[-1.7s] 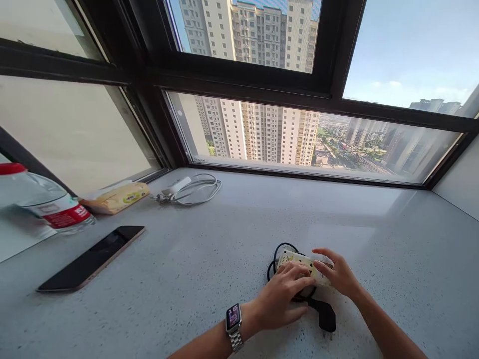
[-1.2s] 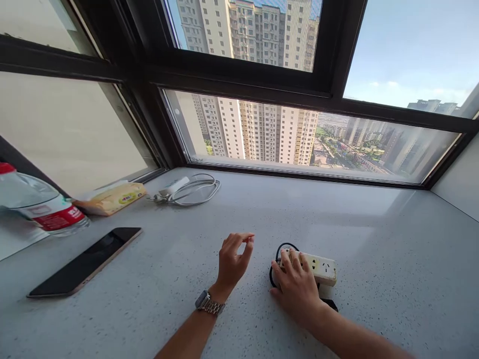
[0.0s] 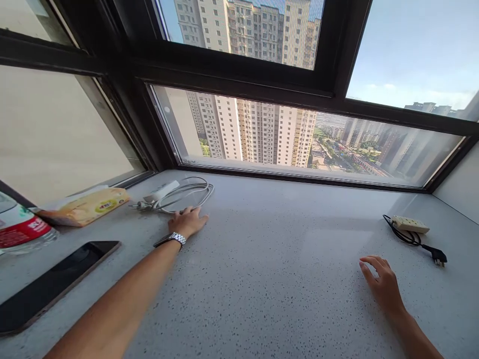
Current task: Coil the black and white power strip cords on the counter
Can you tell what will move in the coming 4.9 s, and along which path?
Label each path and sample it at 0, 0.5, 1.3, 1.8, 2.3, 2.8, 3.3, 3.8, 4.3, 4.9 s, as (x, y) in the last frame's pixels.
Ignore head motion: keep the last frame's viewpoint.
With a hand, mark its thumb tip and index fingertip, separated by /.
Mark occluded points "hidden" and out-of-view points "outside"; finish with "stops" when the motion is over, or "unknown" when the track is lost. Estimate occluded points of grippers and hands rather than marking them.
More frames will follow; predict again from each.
cream power strip with black cord: (409, 226) (409, 226) (409, 226) (409, 226) (409, 226) (409, 226) (409, 226) (413, 226) (414, 229) (406, 237)
white power strip with white cord: (166, 190) (185, 192) (251, 203) (255, 204) (258, 204) (374, 233) (377, 232) (389, 270) (389, 265) (410, 264)
left hand: (209, 212)/(200, 211) (222, 220)/(213, 219) (350, 348)/(335, 314) (297, 266)/(302, 244) (327, 260)/(326, 254) (428, 249)/(418, 240) (368, 332)/(365, 290) (315, 250)/(312, 252) (344, 196)/(324, 175) (339, 167)/(317, 158)
right hand: (361, 263)/(359, 261) (355, 263)/(353, 262) (349, 263)/(347, 258) (356, 263)/(359, 249) (331, 299)/(333, 277) (404, 314)/(400, 304) (410, 274)/(407, 279) (425, 257)/(432, 264) (399, 164)/(408, 144) (325, 197)/(305, 174)

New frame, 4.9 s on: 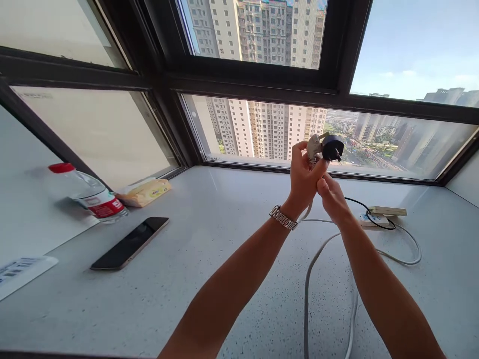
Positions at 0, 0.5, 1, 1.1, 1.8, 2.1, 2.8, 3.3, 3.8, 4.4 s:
cream power strip with black cord: (387, 211) (397, 225) (353, 254) (338, 256) (358, 261) (359, 250) (377, 264) (386, 265) (441, 258) outside
white power strip with white cord: (374, 220) (382, 235) (350, 280) (352, 288) (363, 283) (347, 253) (353, 257) (349, 247) (353, 263) (364, 282)
left hand: (331, 156)/(315, 149) (303, 188)/(286, 198) outside/(151, 58) unknown
right hand: (319, 179)/(307, 164) (273, 252)/(282, 222) (319, 265)/(319, 243) (330, 262)/(331, 249) (400, 211)/(401, 215) (396, 243)/(395, 246) (329, 262)/(325, 230) (334, 256)/(336, 239) (407, 258)/(421, 247) (319, 241)/(326, 224)

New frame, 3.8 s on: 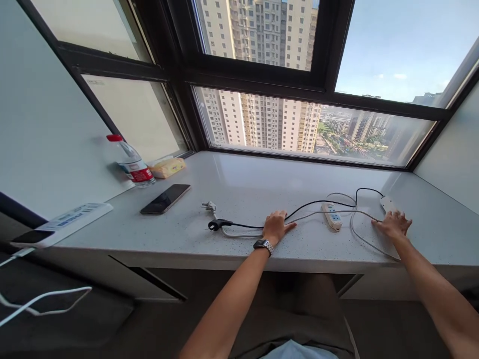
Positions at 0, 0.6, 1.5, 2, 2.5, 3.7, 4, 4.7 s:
cream power strip with black cord: (388, 206) (394, 213) (387, 208) (364, 203) (380, 207) (371, 208) stops
left hand: (296, 222)/(288, 217) (311, 189)/(300, 198) (278, 167)/(284, 171) (302, 173)/(297, 193) (283, 179)/(276, 193) (283, 192)/(286, 187) (292, 206)/(297, 202) (287, 200)/(286, 207)
right hand: (373, 218)/(384, 211) (306, 199)/(312, 189) (321, 251)/(332, 266) (376, 204)/(377, 208) (338, 169)/(344, 173) (323, 185)/(322, 198) (326, 181)/(322, 191) (325, 219)/(323, 212)

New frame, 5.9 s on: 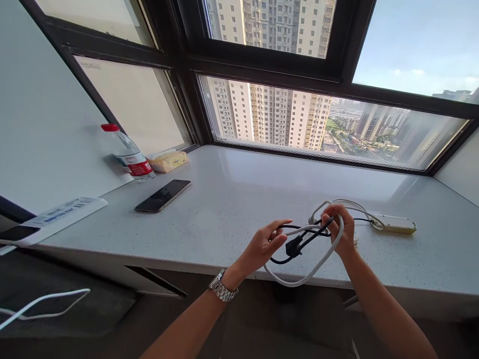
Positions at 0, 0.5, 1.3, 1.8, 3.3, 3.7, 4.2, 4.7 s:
white power strip with white cord: (349, 237) (332, 224) (348, 232) (348, 233) (344, 233) (347, 233) (345, 231) (341, 227)
left hand: (287, 232)/(292, 222) (308, 246)/(306, 241) (309, 244)/(301, 246) (306, 247)/(302, 227) (305, 257)/(312, 220) (321, 255)/(313, 218) (317, 233)/(308, 210) (284, 207)/(283, 188)
right hand: (322, 216)/(323, 213) (312, 209)/(314, 208) (312, 194)/(314, 209) (303, 216)/(309, 224) (319, 215)/(311, 230) (327, 211)/(323, 226) (321, 203)/(309, 213) (344, 219)/(346, 213)

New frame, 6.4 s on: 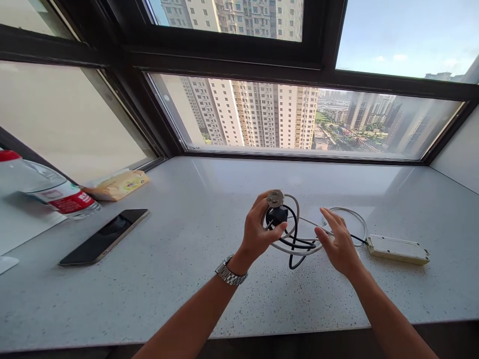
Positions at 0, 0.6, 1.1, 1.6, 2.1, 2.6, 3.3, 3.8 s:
cream power strip with black cord: hidden (345, 226) (302, 218) (292, 217) (302, 212) (217, 149) stops
white power strip with white cord: (329, 229) (322, 239) (282, 230) (281, 228) (275, 212) (199, 157) stops
left hand: (285, 222)/(283, 204) (261, 206)/(261, 204) (293, 195)/(287, 201) (294, 229)/(293, 202) (308, 238)/(318, 221) (270, 189)/(274, 176) (295, 249)/(289, 250) (292, 251)/(282, 257)
right hand: (321, 227)/(321, 211) (356, 216)/(364, 215) (324, 205)/(311, 210) (307, 224)/(307, 213) (327, 212)/(325, 211) (320, 216)/(318, 221) (292, 238)/(298, 251) (288, 248)/(297, 261)

